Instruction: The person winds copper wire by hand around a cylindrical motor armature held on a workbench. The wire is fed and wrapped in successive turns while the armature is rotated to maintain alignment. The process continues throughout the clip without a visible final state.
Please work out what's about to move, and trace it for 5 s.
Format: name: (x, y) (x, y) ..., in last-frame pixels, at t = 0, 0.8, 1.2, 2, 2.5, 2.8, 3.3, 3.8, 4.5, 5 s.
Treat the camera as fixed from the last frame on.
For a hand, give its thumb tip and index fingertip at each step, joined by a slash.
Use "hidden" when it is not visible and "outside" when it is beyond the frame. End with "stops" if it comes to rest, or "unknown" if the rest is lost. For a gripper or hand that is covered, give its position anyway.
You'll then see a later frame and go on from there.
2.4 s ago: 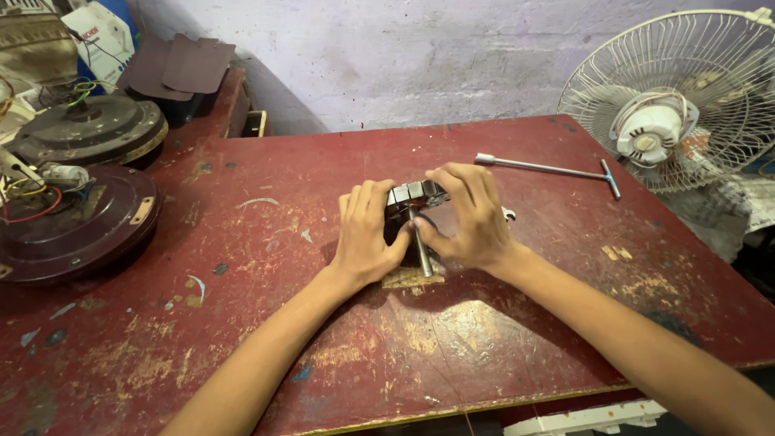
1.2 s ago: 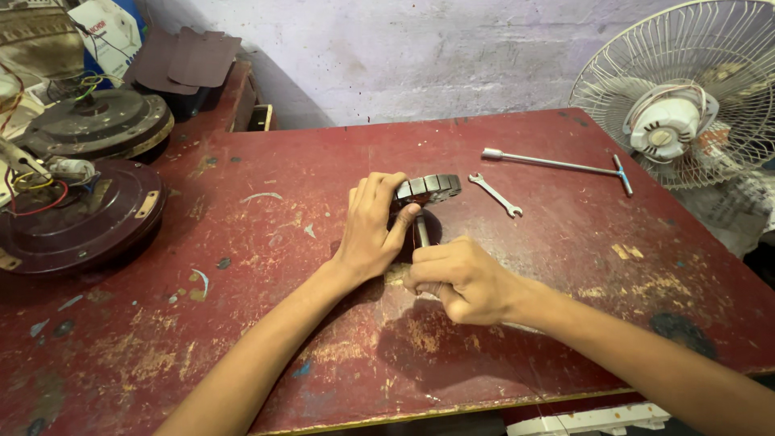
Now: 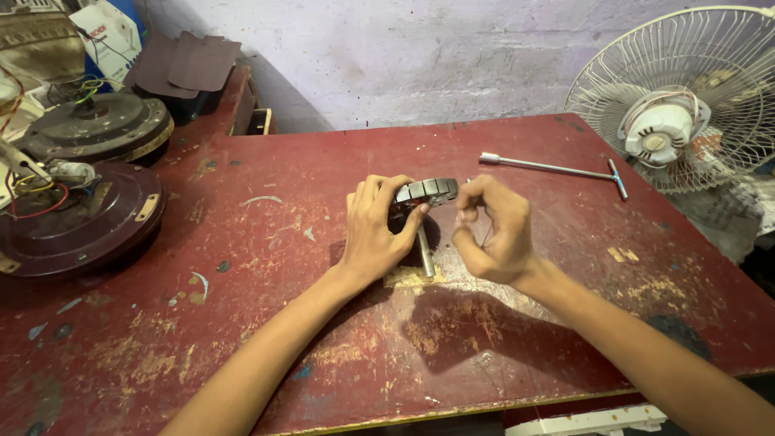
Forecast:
thin copper wire: (461, 219) (463, 204) (504, 229) (428, 213) (442, 192) (431, 193) (430, 187) (423, 198) (419, 209) (415, 213)
left hand: (425, 208)/(409, 183) (429, 204)/(400, 193) (429, 206)/(402, 193) (425, 206)/(401, 195) (432, 201)/(402, 194) (431, 202)/(403, 191) (430, 204)/(407, 191) (412, 210)/(427, 174) (408, 192)/(416, 175) (404, 191)/(406, 189)
right hand: (464, 220)/(462, 211) (471, 204)/(473, 199) (494, 173)/(492, 175) (434, 218)/(428, 210) (447, 197)/(440, 191) (435, 199)/(431, 190) (433, 186)/(428, 183) (425, 201)/(424, 195) (427, 214)/(425, 209) (423, 219)/(420, 213)

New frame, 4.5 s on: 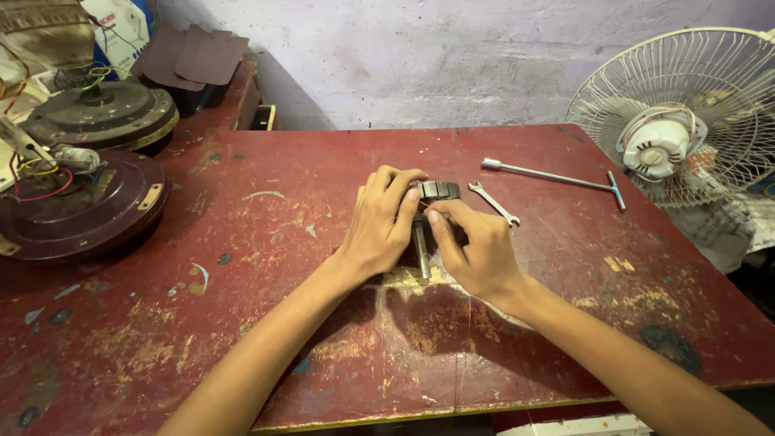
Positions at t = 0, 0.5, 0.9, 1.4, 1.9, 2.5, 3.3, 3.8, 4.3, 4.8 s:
thin copper wire: (427, 208) (423, 212) (422, 221) (425, 215) (427, 228) (420, 245) (417, 265) (451, 352) stops
left hand: (415, 192)/(424, 176) (412, 191)/(413, 189) (420, 197)/(417, 180) (415, 200)/(420, 177) (420, 209)/(420, 184) (429, 208)/(419, 183) (426, 215)/(413, 177) (423, 213)/(418, 180) (423, 216)/(418, 178) (429, 219)/(419, 179)
right hand: (434, 215)/(431, 210) (429, 220)/(427, 213) (421, 225)/(414, 222) (427, 220)/(423, 217) (433, 232)/(429, 231) (422, 251)/(439, 256) (419, 276)/(433, 276) (435, 212)/(451, 193) (438, 207)/(446, 180) (440, 207)/(444, 184)

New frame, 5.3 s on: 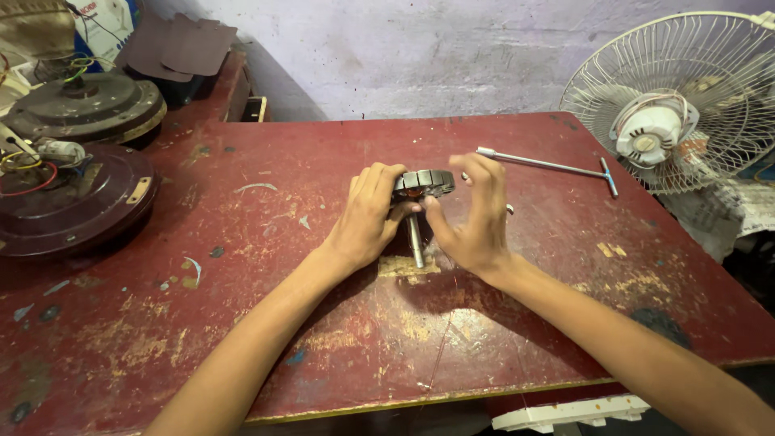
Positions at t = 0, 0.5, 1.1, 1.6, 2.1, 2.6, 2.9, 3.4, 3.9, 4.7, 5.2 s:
thin copper wire: (443, 339) (426, 245) (456, 183) (460, 230) (443, 212) (440, 200) (428, 197) (420, 210) (426, 199) (417, 226) (419, 231)
left hand: (417, 207)/(404, 170) (419, 207)/(402, 168) (415, 200)/(406, 168) (416, 200)/(406, 169) (419, 199)/(416, 146) (415, 200)/(417, 162) (414, 198)/(412, 166) (414, 200)/(412, 171) (416, 201)/(412, 169) (409, 202)/(411, 159) (414, 204)/(409, 174)
right hand: (430, 198)/(451, 169) (430, 252)/(443, 254) (461, 180)/(460, 190) (453, 173)/(437, 158) (437, 204)/(430, 148) (445, 198)/(446, 194) (433, 199)/(431, 192) (424, 214)/(420, 206) (433, 208)/(429, 205) (428, 233)/(427, 233) (437, 238)/(429, 237)

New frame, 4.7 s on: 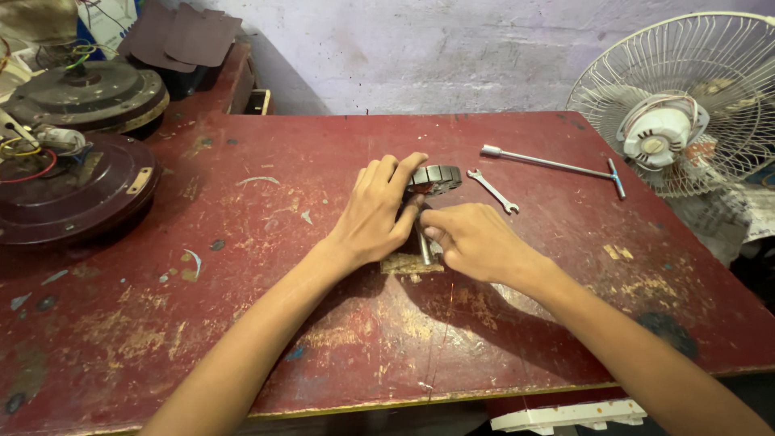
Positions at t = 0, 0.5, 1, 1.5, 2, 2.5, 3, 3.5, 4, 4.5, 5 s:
thin copper wire: (425, 224) (427, 229) (433, 199) (434, 193) (418, 226) (427, 234) (475, 245) (463, 238) (454, 242) (436, 243) (444, 227)
left hand: (417, 200)/(421, 156) (422, 202)/(417, 171) (413, 202)/(419, 169) (415, 192)/(418, 169) (421, 198)/(419, 171) (429, 205)/(418, 173) (427, 197)/(416, 170) (426, 195)/(414, 172) (430, 196)/(417, 173) stops
right hand: (435, 232)/(434, 231) (444, 237)/(436, 236) (438, 203)/(436, 192) (441, 199)/(437, 194) (426, 230)/(418, 224) (444, 246)/(438, 240) (466, 193)/(462, 206) (474, 176)/(447, 169) (470, 173)/(446, 163) (445, 241)/(447, 260) (459, 181)/(457, 182)

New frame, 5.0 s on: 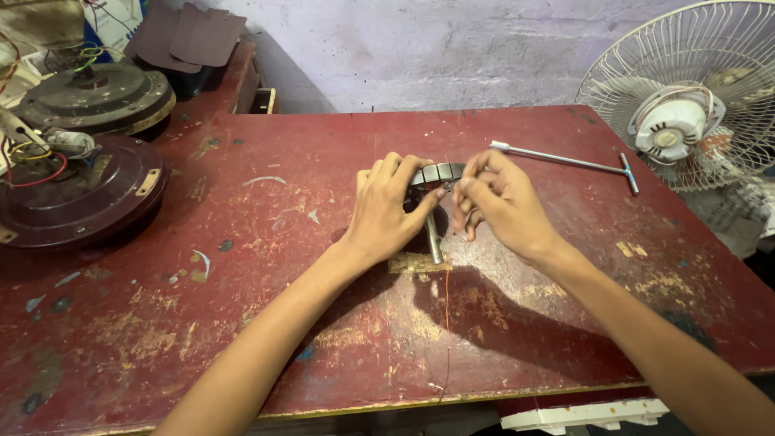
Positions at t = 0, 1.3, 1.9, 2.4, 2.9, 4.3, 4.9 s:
thin copper wire: (453, 224) (438, 198) (441, 219) (430, 235) (426, 243) (436, 315) (436, 315)
left hand: (442, 192)/(427, 166) (434, 191)/(430, 160) (435, 190)/(429, 165) (439, 193)/(428, 167) (432, 192)/(426, 164) (421, 215)/(422, 150) (426, 188)/(430, 161)
right hand: (467, 177)/(466, 179) (452, 210)/(453, 209) (449, 222)/(451, 228) (442, 241)/(438, 238) (434, 237)/(439, 232) (419, 198)/(434, 159) (430, 195)/(436, 161)

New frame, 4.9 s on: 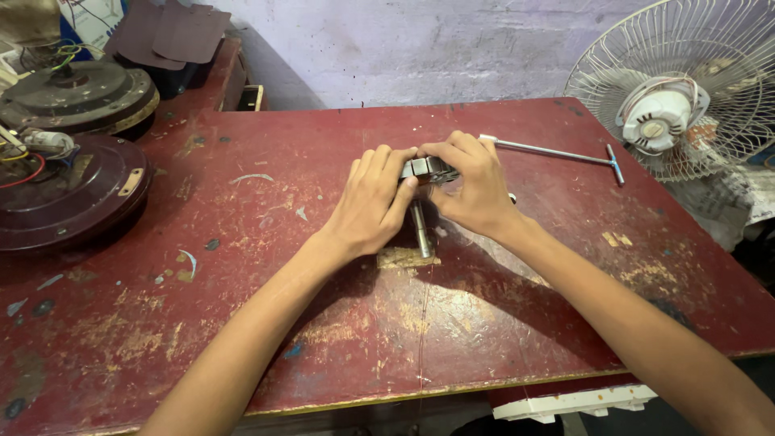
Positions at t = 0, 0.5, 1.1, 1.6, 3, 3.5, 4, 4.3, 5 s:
thin copper wire: (425, 309) (425, 309) (425, 309) (425, 309) (427, 237) (464, 182) (481, 215) (473, 211) (445, 169)
left hand: (412, 181)/(415, 152) (409, 184)/(413, 151) (416, 186)/(409, 159) (415, 187)/(405, 161) (411, 183)/(409, 153) (420, 184)/(416, 155) (422, 185)/(413, 153) (429, 184)/(415, 155) (428, 181)/(414, 151)
right hand: (416, 187)/(422, 152) (427, 182)/(422, 154) (420, 182)/(422, 151) (423, 184)/(421, 153) (438, 236)/(426, 236) (480, 150)/(473, 173) (471, 144)/(447, 143) (445, 151)/(432, 138) (454, 170)/(456, 182)

